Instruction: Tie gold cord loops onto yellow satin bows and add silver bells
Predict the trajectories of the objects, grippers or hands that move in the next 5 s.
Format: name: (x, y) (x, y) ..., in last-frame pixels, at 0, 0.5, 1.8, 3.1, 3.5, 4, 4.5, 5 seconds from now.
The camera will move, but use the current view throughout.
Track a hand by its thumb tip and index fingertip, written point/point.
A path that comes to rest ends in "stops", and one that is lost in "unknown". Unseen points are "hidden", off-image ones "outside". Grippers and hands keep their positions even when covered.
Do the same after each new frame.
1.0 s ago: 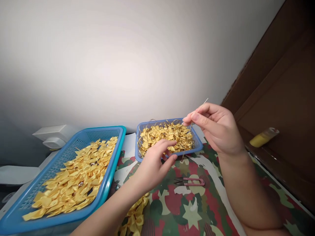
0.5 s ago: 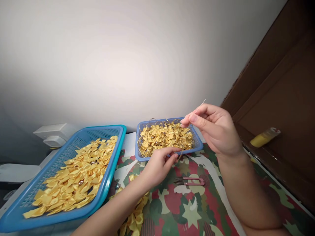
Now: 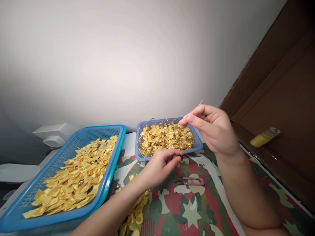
gold cord piece: (190, 116) (189, 116) (190, 114) (175, 127) (180, 151) (182, 173) (183, 192) (183, 208)
left hand: (181, 158)/(186, 157) (182, 158)/(181, 164) (181, 159)/(182, 164) (168, 143)/(169, 158) outside (182, 220)/(194, 224) (175, 216)/(189, 215) (181, 219)/(189, 228)
right hand: (186, 117)/(188, 120) (184, 116)/(188, 120) (186, 113)/(189, 118) (173, 124)/(176, 131) (185, 129)/(189, 133) (167, 179)/(166, 173) (187, 208)/(179, 196) (188, 206)/(184, 209)

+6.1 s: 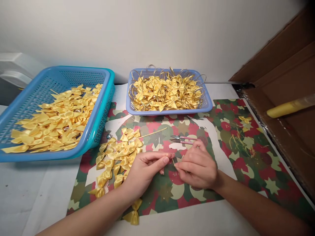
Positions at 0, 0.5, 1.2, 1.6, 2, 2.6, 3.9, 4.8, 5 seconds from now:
left hand: (172, 159)/(174, 159) (175, 168)/(176, 171) (171, 163)/(173, 167) (171, 163)/(171, 165) (171, 162)/(170, 160) (170, 161)/(171, 166) (173, 162)/(172, 170) (172, 164)/(172, 172) (172, 163)/(171, 173)
right hand: (180, 162)/(178, 170) (178, 163)/(175, 166) (172, 162)/(177, 165) (172, 161)/(177, 167) (172, 161)/(176, 167) (173, 160)/(177, 166) (175, 165)/(178, 168) (178, 162)/(176, 164) (180, 169)/(178, 168)

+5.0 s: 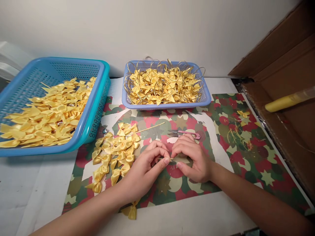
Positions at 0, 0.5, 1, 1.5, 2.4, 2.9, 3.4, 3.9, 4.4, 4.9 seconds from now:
gold cord piece: (171, 159) (171, 159) (171, 160) (170, 157) (163, 153) (167, 156) (168, 157) (168, 156) (169, 154) (170, 153)
left hand: (169, 157)/(168, 167) (171, 159)/(171, 167) (170, 157)/(170, 165) (168, 154)/(170, 156) (162, 149)/(161, 153) (167, 153)/(165, 156) (165, 151)/(163, 155) (162, 150)/(158, 155) (161, 148)/(156, 153) (161, 148)/(155, 153)
right hand: (178, 162)/(175, 161) (175, 153)/(175, 158) (169, 161)/(174, 162) (174, 155)/(177, 161) (174, 167)/(180, 158) (173, 156)/(173, 156) (175, 158)/(175, 159) (181, 158)/(178, 161) (182, 156)/(182, 157) (185, 155)/(184, 157)

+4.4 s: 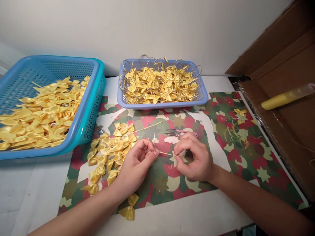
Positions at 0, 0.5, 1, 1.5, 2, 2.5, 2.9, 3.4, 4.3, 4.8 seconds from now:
gold cord piece: (166, 153) (167, 153) (167, 153) (172, 162) (169, 163) (169, 158) stops
left hand: (158, 148)/(153, 153) (158, 148)/(152, 153) (157, 149)/(152, 154) (172, 168)/(171, 173) (170, 165)/(168, 171) (168, 160)/(164, 175) (168, 161)/(162, 175) (167, 160)/(162, 175) (168, 160)/(162, 175) (168, 161)/(159, 176)
right hand: (179, 156)/(179, 157) (182, 154)/(181, 156) (184, 153)/(182, 155) (179, 157)/(179, 160) (176, 157)/(176, 161) (173, 161)/(173, 156) (174, 156)/(172, 160) (176, 158)/(173, 159) (173, 160)/(172, 159) (177, 155)/(176, 161)

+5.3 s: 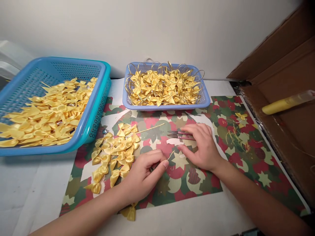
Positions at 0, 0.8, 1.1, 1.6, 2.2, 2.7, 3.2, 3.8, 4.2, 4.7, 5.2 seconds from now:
gold cord piece: (171, 155) (164, 149) (167, 151) (168, 153) (168, 152) (162, 170) (186, 189) (185, 170) (175, 175) (173, 143) (172, 150)
pink thread snips: (184, 136) (182, 142) (179, 148) (178, 148) (188, 130) (193, 132) stops
yellow satin bow: (130, 212) (130, 212) (130, 212) (130, 212) (130, 212) (130, 212) (130, 212) (135, 201) (158, 173) (161, 146) (166, 151)
left hand: (168, 160)/(159, 174) (162, 154)/(161, 167) (165, 156)/(161, 170) (167, 157)/(160, 171) (166, 157)/(161, 171) (191, 216)/(180, 217) (185, 225)/(182, 223) (131, 206)/(133, 206) (161, 176)/(154, 182) (169, 145)/(164, 146) (168, 148)/(169, 147)
right hand: (180, 144)/(180, 135) (184, 142)/(180, 146) (181, 147)/(179, 155) (179, 148)/(180, 156) (186, 135)/(185, 130) (169, 167)/(168, 187) (176, 145)/(172, 158) (186, 158)/(178, 155) (172, 169)/(176, 175) (178, 141)/(177, 144) (173, 152)/(174, 155)

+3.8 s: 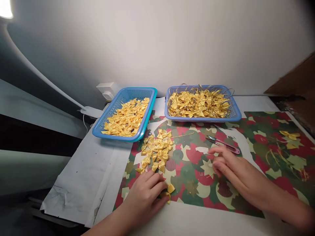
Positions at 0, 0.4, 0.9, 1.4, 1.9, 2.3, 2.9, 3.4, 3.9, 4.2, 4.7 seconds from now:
gold cord piece: (215, 172) (206, 170) (203, 146) (203, 151) (203, 148) (205, 149) (204, 152) (209, 145) (202, 148) (201, 150) (200, 152)
yellow satin bow: (169, 190) (191, 167) (193, 147) (198, 152) (191, 143) (202, 153) (206, 160) (202, 152) (193, 142) (195, 143) (198, 148)
left hand: (166, 192)/(167, 192) (193, 168)/(187, 173) (200, 147)/(196, 148) (198, 151)/(199, 150) (192, 145)/(200, 139) (199, 154)/(207, 145) (207, 161)/(199, 153) (202, 154)/(203, 156) (198, 148)/(195, 148) (196, 146)/(195, 143) (198, 150)/(196, 143)
right hand: (216, 161)/(207, 159) (204, 165)/(207, 171) (208, 144)/(207, 147) (204, 153)/(204, 155) (207, 150)/(207, 152) (207, 148)/(207, 151) (204, 149)/(205, 151) (211, 143)/(211, 146) (205, 150)/(205, 152) (204, 152)/(201, 156) (203, 154)/(201, 159)

